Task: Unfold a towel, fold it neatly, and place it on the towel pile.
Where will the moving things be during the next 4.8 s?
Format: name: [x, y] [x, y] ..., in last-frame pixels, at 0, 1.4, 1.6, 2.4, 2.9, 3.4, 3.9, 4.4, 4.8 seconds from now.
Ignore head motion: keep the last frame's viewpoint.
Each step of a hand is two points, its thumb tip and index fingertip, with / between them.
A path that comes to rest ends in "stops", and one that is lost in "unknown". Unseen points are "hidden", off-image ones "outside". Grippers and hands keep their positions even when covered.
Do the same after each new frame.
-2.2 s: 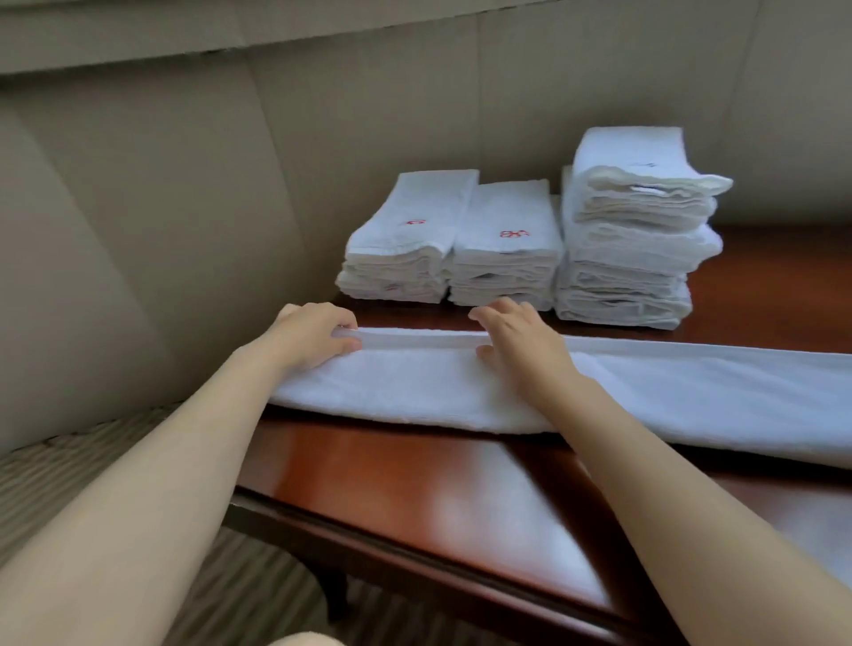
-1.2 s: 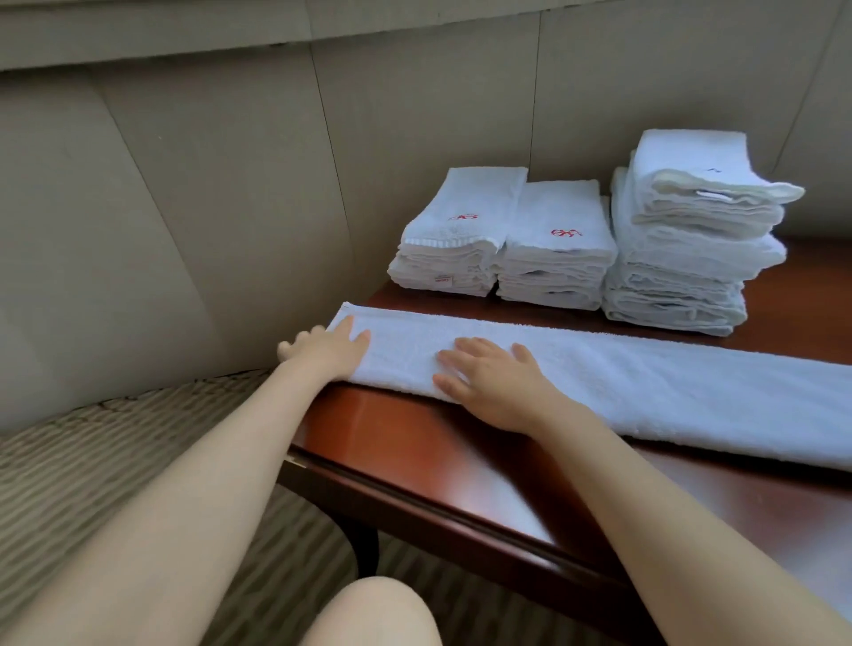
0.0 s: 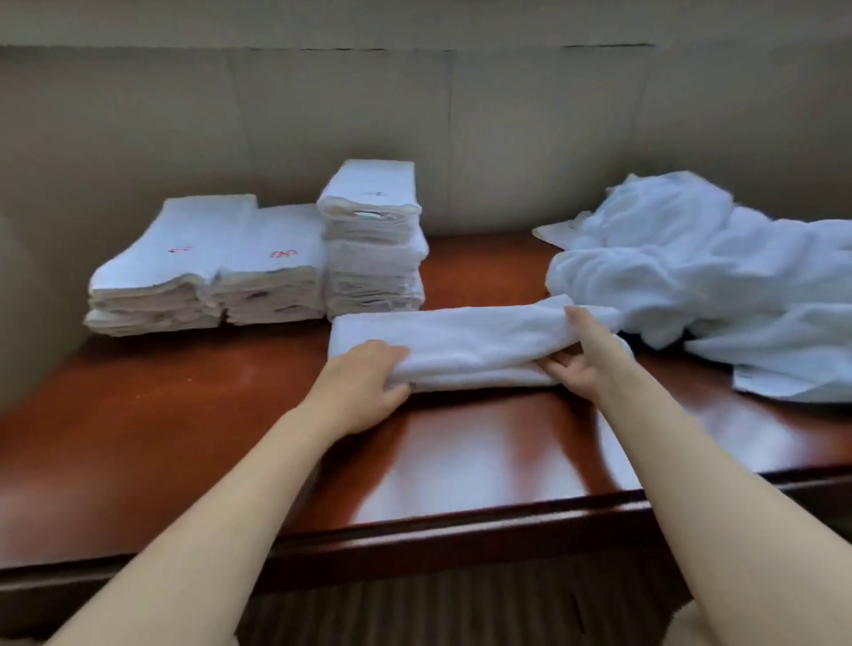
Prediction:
white towel with red flower logo: [466, 346] [521, 337] [526, 341] [437, 362] [446, 356] [428, 364] [390, 277] [365, 159] [331, 234]
left hand: [418, 391]/[410, 349] [367, 325]/[369, 286] [379, 296]/[380, 254] [323, 382]/[353, 340] [331, 368]/[357, 329] [330, 375]/[331, 344] [288, 269]/[266, 232] [303, 344]/[334, 312] [275, 339]/[290, 311]
right hand: [560, 310]/[557, 310] [430, 394]/[419, 317] [434, 347]/[428, 287] [537, 339]/[556, 343] [561, 322]/[556, 315] [438, 366]/[438, 305] [402, 308]/[394, 291] outside [288, 99]/[285, 79]

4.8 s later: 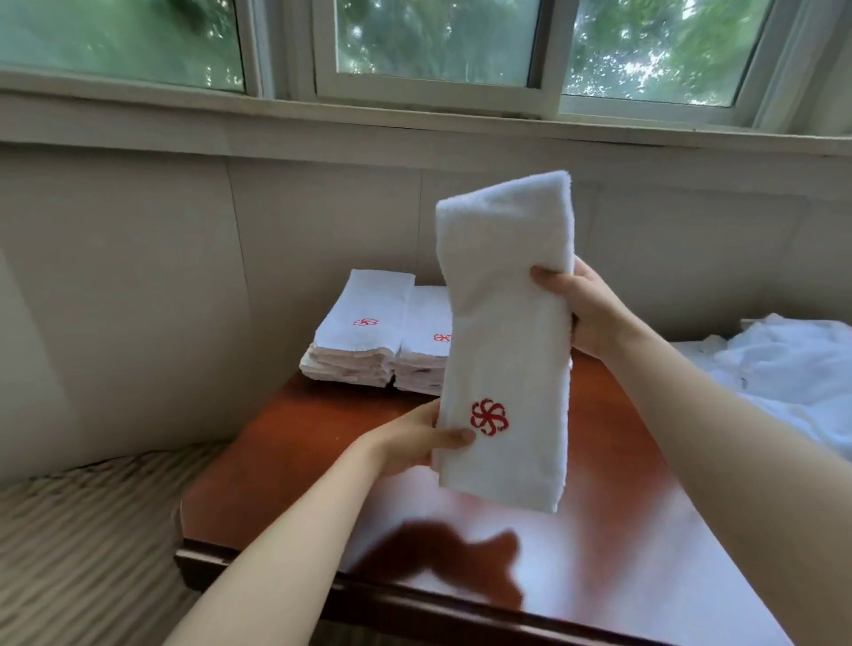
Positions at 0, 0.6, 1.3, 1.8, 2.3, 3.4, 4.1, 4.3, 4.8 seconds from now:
white towel with red flower logo: [506, 346] [450, 303] [452, 305] [443, 312] stops
white towel with red flower logo: [768, 436] [768, 436] [768, 436] [800, 446] [738, 495] [483, 466] [476, 503] [471, 500] [415, 489]
left hand: [476, 438]/[481, 413] [426, 324]/[428, 320] [438, 319]/[427, 297] [687, 425]/[682, 394] [645, 457]/[644, 435] [417, 442]/[409, 414] [366, 453]/[345, 433] [333, 419]/[339, 407] [577, 515]/[581, 477]
right hand: [527, 273]/[521, 253] [465, 250]/[485, 232] [477, 328]/[457, 333] [740, 451]/[746, 415] [673, 439]/[659, 435] [548, 445]/[543, 412] [518, 469]/[530, 437] [513, 470]/[524, 446] [591, 441]/[594, 484]

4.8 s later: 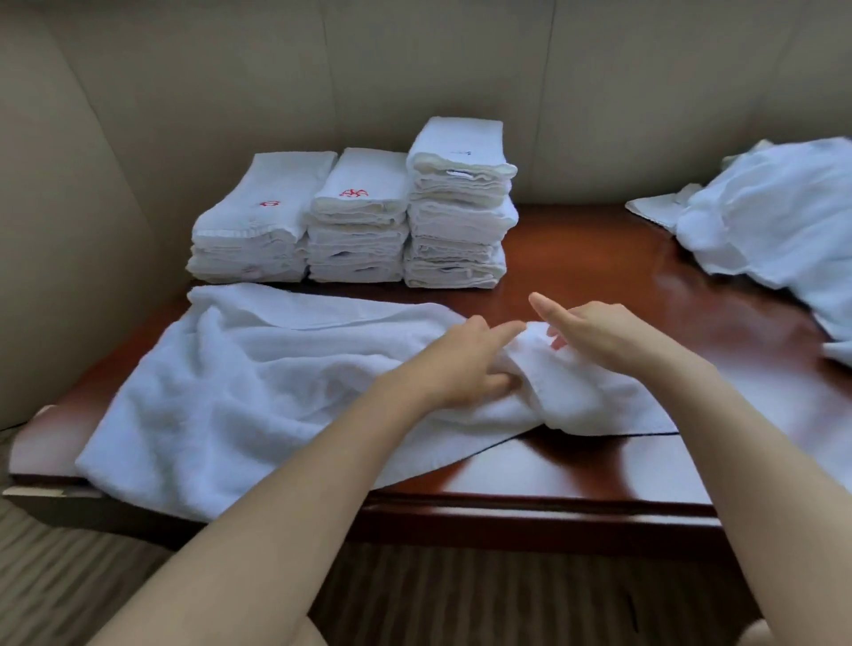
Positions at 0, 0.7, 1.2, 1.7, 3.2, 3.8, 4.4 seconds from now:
white towel with red flower logo: [346, 386] [433, 405] [459, 415] [442, 401] [325, 431] [296, 433] [324, 422]
left hand: [519, 381]/[526, 339] [526, 317]/[525, 317] [585, 402]/[589, 355] [607, 401]/[607, 392] [129, 333]/[143, 375] [192, 372]/[198, 381] [199, 339]/[185, 320]
right hand: [531, 290]/[542, 346] [604, 375]/[597, 352] [724, 270]/[756, 247] [650, 373]/[663, 363] [260, 350]/[258, 355] [282, 326]/[268, 301] [280, 348]/[302, 324]

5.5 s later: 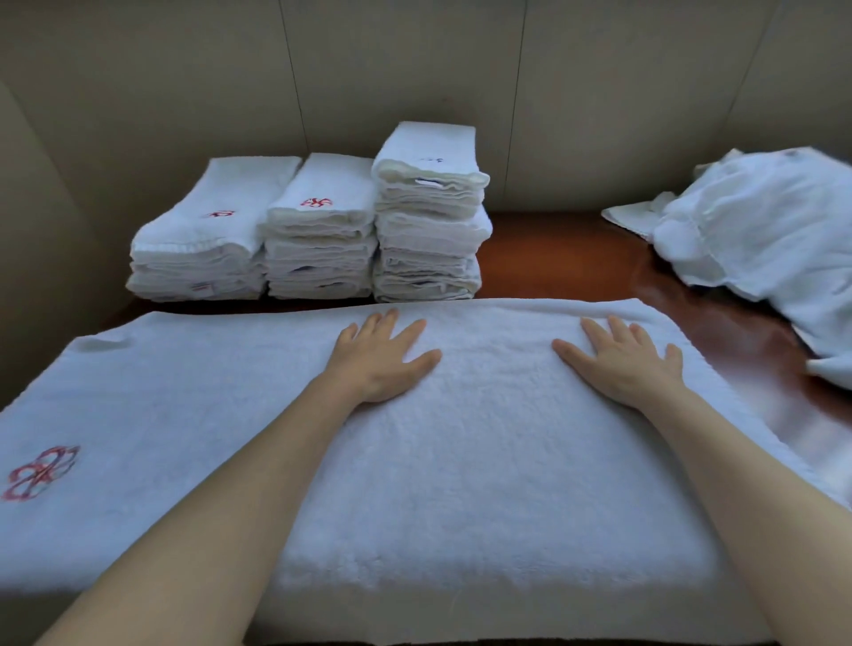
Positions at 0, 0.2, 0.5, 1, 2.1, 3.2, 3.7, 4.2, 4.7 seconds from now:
white towel with red flower logo: [413, 453] [419, 455] [367, 452] [343, 449] [350, 417] [371, 461] [364, 458] [411, 463] [416, 467]
left hand: [435, 354]/[423, 317] [436, 349]/[424, 313] [284, 345]/[257, 325] [187, 323]/[174, 317] [145, 312]/[170, 290] [11, 380]/[40, 352] [163, 396]/[191, 358] [451, 385]/[459, 365] [454, 347]/[473, 335]
right hand: [558, 343]/[584, 322] [525, 336]/[538, 311] [339, 332]/[338, 302] [278, 361]/[287, 339] [472, 270]/[481, 270] [479, 389]/[478, 376] [454, 381]/[457, 362] [590, 363]/[599, 344] [668, 309]/[652, 312]

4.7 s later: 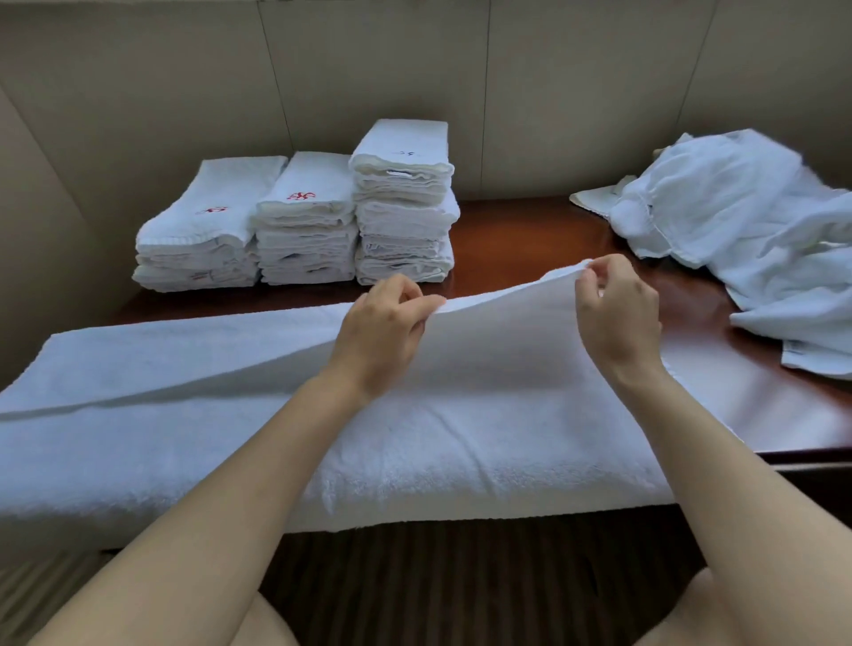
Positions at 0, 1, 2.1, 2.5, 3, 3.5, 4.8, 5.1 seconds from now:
white towel with red flower logo: [393, 413] [420, 401] [448, 386] [426, 395] [397, 391] [352, 404] [385, 372] [384, 384]
left hand: [420, 310]/[438, 301] [449, 288]/[444, 285] [527, 314]/[528, 290] [505, 306]/[500, 284] [239, 376]/[233, 341] [117, 359]/[155, 357] [224, 378]/[228, 381] [245, 405]/[236, 405]
right hand: [597, 269]/[587, 274] [577, 299]/[578, 292] [671, 265]/[663, 256] [598, 272]/[588, 260] [317, 362]/[305, 347] [292, 335]/[288, 344] [239, 430]/[245, 401] [242, 451]/[240, 428]

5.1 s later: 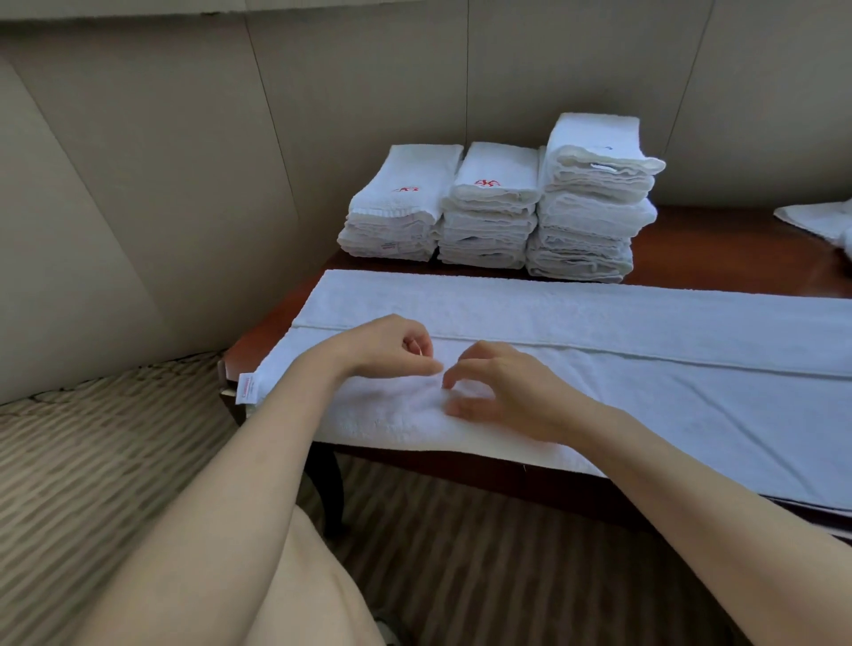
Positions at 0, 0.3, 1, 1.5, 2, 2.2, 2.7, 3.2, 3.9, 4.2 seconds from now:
white towel with red flower logo: [579, 373] [576, 368] [571, 356] [553, 325] [521, 309] [528, 311] [529, 316] [590, 317] [564, 327] [546, 321]
left hand: [443, 364]/[433, 363] [425, 403]/[435, 360] [423, 356]/[431, 334] [319, 267]/[348, 265] [344, 275]/[363, 231] [357, 273]/[373, 243] [616, 288]/[618, 288] [637, 290]/[620, 289] [637, 281]/[616, 288] [633, 273]/[610, 278]
right hand: [443, 403]/[436, 384] [466, 342]/[465, 334] [475, 384]/[467, 361] [590, 304]/[575, 302] [555, 275]/[548, 275] [547, 278]/[545, 281] [766, 326]/[734, 323] outside [734, 283]/[717, 280] [736, 300]/[720, 280]

